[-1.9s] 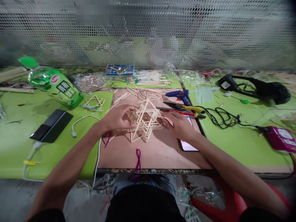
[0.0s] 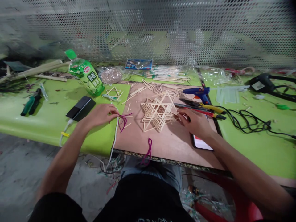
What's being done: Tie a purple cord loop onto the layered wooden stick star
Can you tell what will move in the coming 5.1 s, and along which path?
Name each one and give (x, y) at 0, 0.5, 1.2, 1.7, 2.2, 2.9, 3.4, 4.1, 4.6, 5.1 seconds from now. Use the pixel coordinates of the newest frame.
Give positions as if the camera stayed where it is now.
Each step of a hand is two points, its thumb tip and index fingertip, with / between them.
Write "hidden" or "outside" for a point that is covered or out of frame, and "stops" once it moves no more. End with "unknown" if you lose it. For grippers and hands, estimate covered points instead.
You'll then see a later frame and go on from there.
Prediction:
layered wooden stick star: (159, 113) (159, 113) (159, 113) (160, 107) (161, 98) stops
purple cord: (123, 121) (121, 107) (114, 102) stops
purple cord: (149, 150) (149, 150) (149, 151) (160, 133) (164, 121) (164, 115) (162, 114) (155, 119) (177, 108) (178, 121)
left hand: (120, 115)/(119, 116) (116, 100)/(116, 98) (147, 141)/(149, 143) (153, 124)/(158, 122) (160, 117)/(161, 117) (154, 111)/(153, 111) (127, 113)/(125, 113) (152, 119)/(155, 119) (153, 104)/(152, 104) (147, 117)/(146, 119)
right hand: (179, 115)/(177, 112) (179, 115)/(177, 112) (180, 115)/(177, 112) (180, 115)/(179, 107) (171, 126)/(169, 113) (178, 119)/(175, 119) (208, 118)/(205, 118) (173, 133)/(170, 114) (199, 113)/(197, 118) (219, 124)/(216, 125)

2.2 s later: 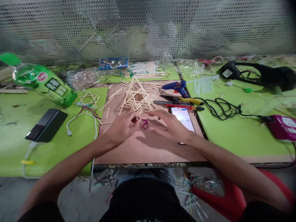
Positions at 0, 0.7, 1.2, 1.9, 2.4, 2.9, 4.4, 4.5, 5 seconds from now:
purple cord: (144, 124) (143, 117) (141, 116) (130, 126) (152, 110) (159, 120) (146, 123) (147, 123) (151, 122)
left hand: (139, 121)/(140, 120) (130, 116)/(129, 116) (102, 123)/(101, 123) (127, 127)/(131, 126) (126, 109)/(126, 109) (127, 123)/(127, 123) (152, 154)/(159, 145) (153, 155)/(157, 144) (153, 143)/(151, 125)
right hand: (151, 128)/(148, 114) (158, 119)/(155, 120) (186, 113)/(184, 113) (152, 137)/(146, 118) (175, 111)/(174, 116) (197, 117)/(195, 118) (166, 127)/(160, 127) (167, 128)/(160, 128) (164, 128)/(160, 126)

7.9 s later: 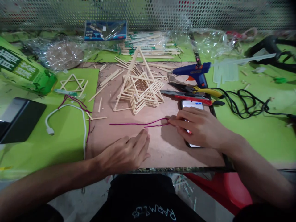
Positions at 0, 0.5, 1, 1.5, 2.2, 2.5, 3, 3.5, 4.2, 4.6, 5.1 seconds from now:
purple cord: (148, 124) (148, 124) (148, 124) (148, 124) (152, 123) (153, 123) (154, 123) (155, 122) (147, 130) (142, 127) (143, 127)
left hand: (148, 153)/(149, 136) (148, 151)/(148, 134) (148, 148)/(145, 132) (140, 137)/(145, 131) (141, 127)/(147, 122) (142, 128)/(147, 123) (142, 126)/(147, 123) (142, 124)/(148, 117) (143, 131)/(148, 126) (141, 127)/(144, 117) (144, 128)/(143, 117)
right hand: (177, 125)/(169, 124) (177, 125)/(169, 124) (177, 125)/(169, 123) (174, 126)/(169, 124) (172, 125)/(170, 124) (171, 125)/(170, 124) (170, 124)/(171, 124) (171, 127)/(169, 125) (148, 131)/(146, 132) stops

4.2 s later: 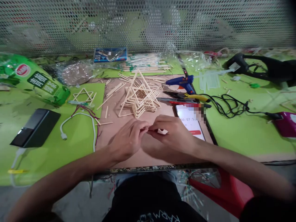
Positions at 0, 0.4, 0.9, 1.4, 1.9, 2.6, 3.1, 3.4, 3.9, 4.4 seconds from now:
left hand: (145, 131)/(149, 126) (143, 128)/(145, 120) (145, 128)/(144, 119) (151, 133)/(151, 116) (146, 133)/(147, 120) (138, 132)/(143, 120) (137, 148)/(146, 143) (136, 148)/(143, 142) (133, 146)/(141, 140) (134, 146)/(141, 140)
right hand: (149, 131)/(148, 132) (150, 131)/(148, 132) (150, 130)/(148, 131) (152, 125)/(152, 125) (158, 118)/(158, 119) (160, 125)/(160, 125) (167, 126)/(156, 125) (166, 127)/(156, 124) (168, 130)/(160, 128) (158, 133)/(146, 125)

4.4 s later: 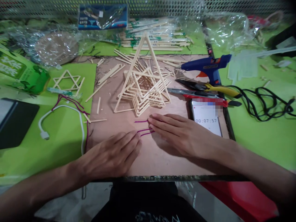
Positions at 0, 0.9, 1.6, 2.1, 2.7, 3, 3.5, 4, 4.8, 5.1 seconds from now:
purple cord: (145, 129) (143, 131) (145, 130) (151, 130) (150, 129) (151, 127) (148, 128) stops
left hand: (132, 153)/(141, 145) (136, 136)/(135, 131) (136, 133)/(136, 132) (137, 133)/(136, 134) (135, 134)/(132, 137) (134, 134)/(133, 137) (132, 135)/(132, 137) (131, 136)/(131, 139) (132, 138)/(131, 140) (135, 140)/(136, 131)
right hand: (165, 136)/(150, 126) (167, 142)/(151, 137) (167, 138)/(155, 133) (171, 134)/(168, 133) (169, 122)/(165, 120) (169, 126)/(166, 125) (166, 127)/(162, 124) (165, 129)/(160, 125) (166, 126)/(163, 123) (167, 125)/(163, 123)

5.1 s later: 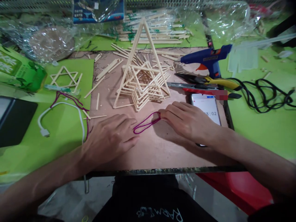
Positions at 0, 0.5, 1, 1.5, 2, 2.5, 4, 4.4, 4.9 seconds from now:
left hand: (136, 135)/(136, 126) (136, 130)/(137, 130) (135, 131)/(136, 131) (135, 131)/(135, 132) (135, 130)/(136, 131) (135, 132)/(135, 133) (133, 135)/(134, 131) (136, 133)/(137, 131) (132, 129)/(134, 130)

